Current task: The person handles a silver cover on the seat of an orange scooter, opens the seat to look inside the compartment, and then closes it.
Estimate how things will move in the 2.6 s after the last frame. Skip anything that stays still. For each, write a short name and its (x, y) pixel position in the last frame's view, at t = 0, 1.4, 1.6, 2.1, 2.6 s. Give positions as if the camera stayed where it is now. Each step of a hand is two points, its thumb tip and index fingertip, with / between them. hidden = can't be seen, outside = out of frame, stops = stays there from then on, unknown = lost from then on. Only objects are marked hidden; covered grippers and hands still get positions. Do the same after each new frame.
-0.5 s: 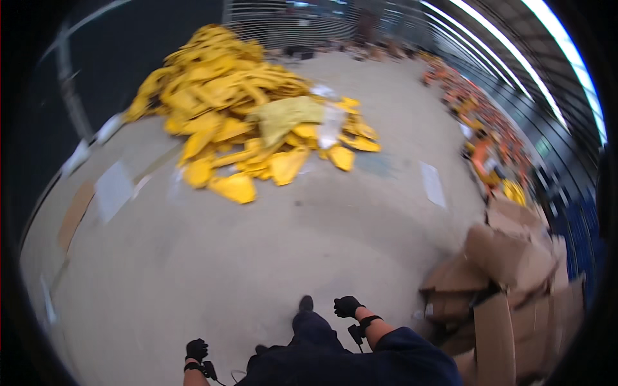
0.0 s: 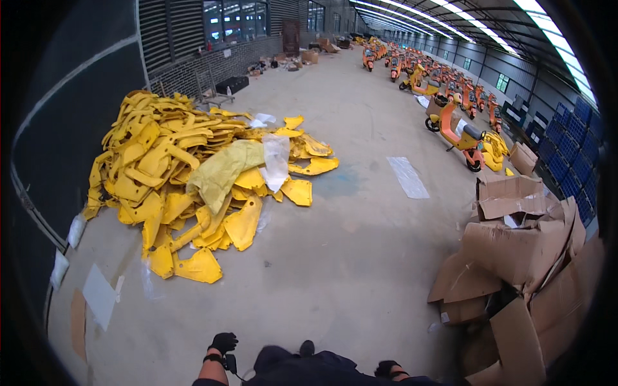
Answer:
left hand: (233, 343)/(236, 341) (294, 196)/(290, 197) (304, 181)/(301, 183) (339, 119)/(339, 121) (316, 117)/(315, 121)
right hand: (374, 373)/(379, 371) (394, 183)/(394, 183) (389, 158)/(389, 161) (391, 176)/(393, 180) (375, 109)/(375, 111)

